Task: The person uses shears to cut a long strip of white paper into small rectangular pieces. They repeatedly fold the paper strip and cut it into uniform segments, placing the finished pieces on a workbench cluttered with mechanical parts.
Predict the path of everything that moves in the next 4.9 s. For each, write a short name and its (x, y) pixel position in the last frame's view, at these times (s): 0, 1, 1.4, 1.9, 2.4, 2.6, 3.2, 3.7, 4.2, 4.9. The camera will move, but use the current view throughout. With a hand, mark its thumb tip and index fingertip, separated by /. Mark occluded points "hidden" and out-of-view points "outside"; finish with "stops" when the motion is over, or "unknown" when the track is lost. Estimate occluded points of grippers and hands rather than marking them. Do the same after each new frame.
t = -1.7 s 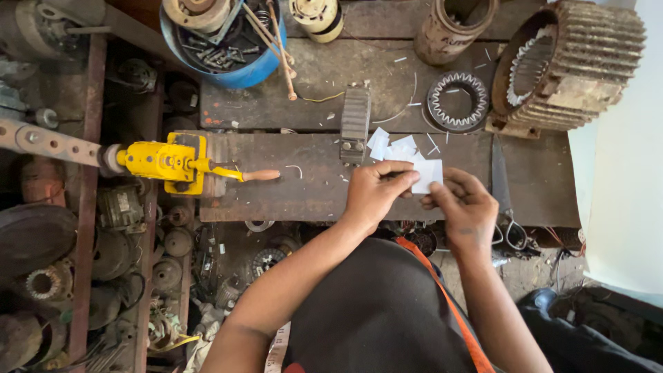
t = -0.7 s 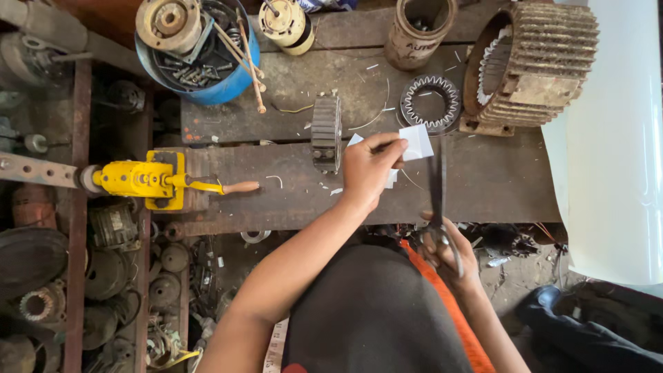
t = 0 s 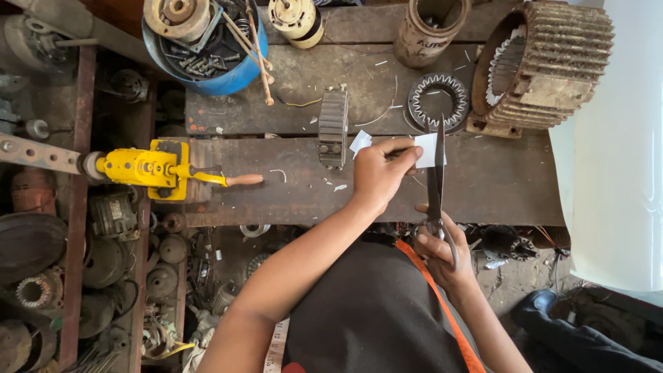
large metal shears: (436, 202) (437, 204) (474, 206) (484, 194) stops
white paper piece: (428, 150) (428, 155) (401, 177) (403, 189) (450, 171) (415, 188) (346, 182) (348, 159) (361, 157) (317, 158)
left hand: (419, 150)/(418, 146) (424, 153)/(422, 148) (397, 180)/(397, 168) (396, 192)/(398, 177) (431, 161)/(429, 145) (413, 174)/(414, 167) (343, 168)/(345, 163) (345, 146)/(348, 141) (355, 152)/(358, 151) (317, 168)/(314, 163)
right hand: (422, 239)/(417, 207) (419, 239)/(419, 213) (463, 236)/(489, 215) (428, 194)/(440, 179) (456, 171)/(461, 156) (425, 179)/(428, 172) (351, 174)/(353, 167) (352, 147)/(356, 144) (361, 167)/(364, 157) (317, 163)/(314, 144)

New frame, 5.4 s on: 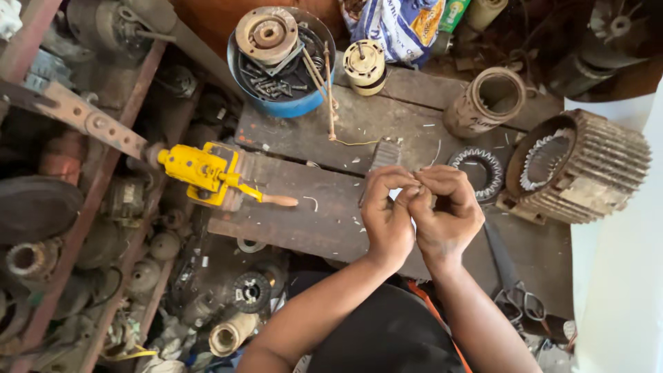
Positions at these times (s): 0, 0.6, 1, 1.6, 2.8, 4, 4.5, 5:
white paper piece: (416, 189) (413, 216) (398, 216) (419, 183) (435, 216) (420, 162) (410, 173) (405, 205)
left hand: (415, 186)/(412, 187) (403, 197)/(408, 204) (393, 213)/(398, 208) (413, 177)/(415, 172) (437, 201)/(440, 184) (411, 157)/(409, 160) (404, 174)/(403, 163) (401, 204)/(402, 201)
right hand: (419, 189)/(422, 184) (421, 220)/(417, 214) (404, 213)/(406, 212) (426, 181)/(428, 174) (443, 209)/(450, 203) (423, 162)/(430, 160) (414, 184)/(412, 163) (412, 216)/(412, 197)

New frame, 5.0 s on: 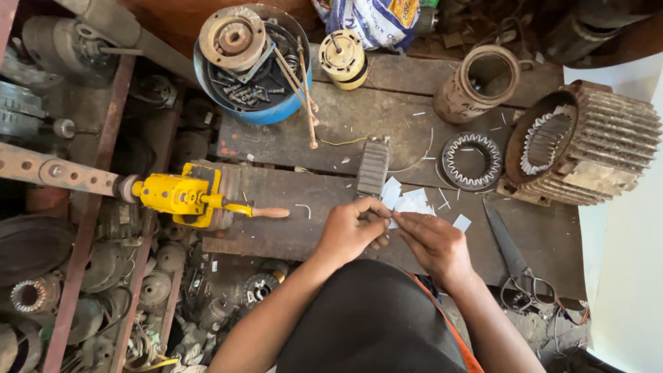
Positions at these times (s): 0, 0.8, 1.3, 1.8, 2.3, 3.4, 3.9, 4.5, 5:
white paper piece: (393, 222) hidden hidden hidden (348, 174) (342, 167) (361, 188) hidden hidden
small grey ribbed stator core: (373, 168) (387, 170) (386, 176) (370, 168) (364, 180) (364, 174) (349, 176) (349, 176) (375, 179)
left hand: (388, 221)/(389, 217) (399, 171)/(383, 142) (398, 173)/(381, 144) (385, 170)/(368, 141) (347, 172)/(341, 163) (340, 165)/(339, 153) (333, 169)/(332, 164) (343, 191)/(330, 164) (381, 162)/(373, 150)
right hand: (402, 232)/(399, 213) (405, 191)/(395, 176) (395, 184)/(399, 175) (385, 178)/(387, 164) (374, 191)/(374, 176) (356, 179)/(369, 170) (356, 187)/(362, 171) (393, 219)/(401, 211) (397, 213)/(409, 200)

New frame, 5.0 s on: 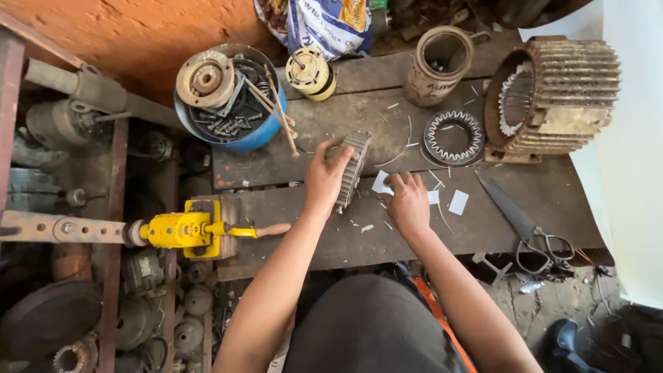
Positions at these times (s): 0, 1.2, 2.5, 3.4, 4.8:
small grey ribbed stator core: (350, 169) (375, 158) (354, 159) stops
white paper piece: hidden (410, 183) (387, 207) (361, 220) (339, 227)
left hand: (348, 151)/(342, 143) (386, 136)/(363, 115) (386, 198)/(385, 189) (348, 214)/(351, 211) (338, 217)/(339, 210)
right hand: (380, 198)/(388, 183) (405, 184)/(405, 171) (397, 200)/(402, 195) (364, 238)/(370, 219) (346, 219)/(346, 212)

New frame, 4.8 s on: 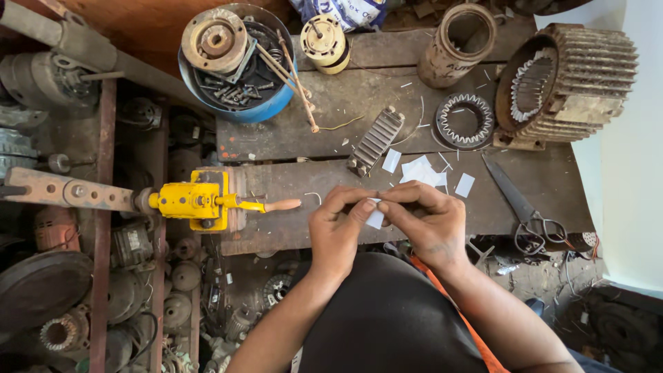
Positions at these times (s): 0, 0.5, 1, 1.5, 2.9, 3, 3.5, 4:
white paper piece: (375, 214) (379, 219) (395, 215) (405, 212) (381, 198) (392, 198) (405, 204) (401, 199)
left hand: (373, 204)/(373, 197) (380, 209)/(375, 205) (389, 208)/(391, 209) (410, 221)/(405, 200) (366, 205)/(368, 198) (383, 205)/(383, 200) (400, 219)/(396, 204) (400, 203)/(397, 200)
right hand: (383, 206)/(384, 199) (389, 211)/(395, 204) (402, 228)/(405, 220) (414, 210)/(416, 203) (391, 207)/(400, 193) (402, 195)/(407, 182) (400, 214)/(412, 164) (408, 199)/(402, 184)

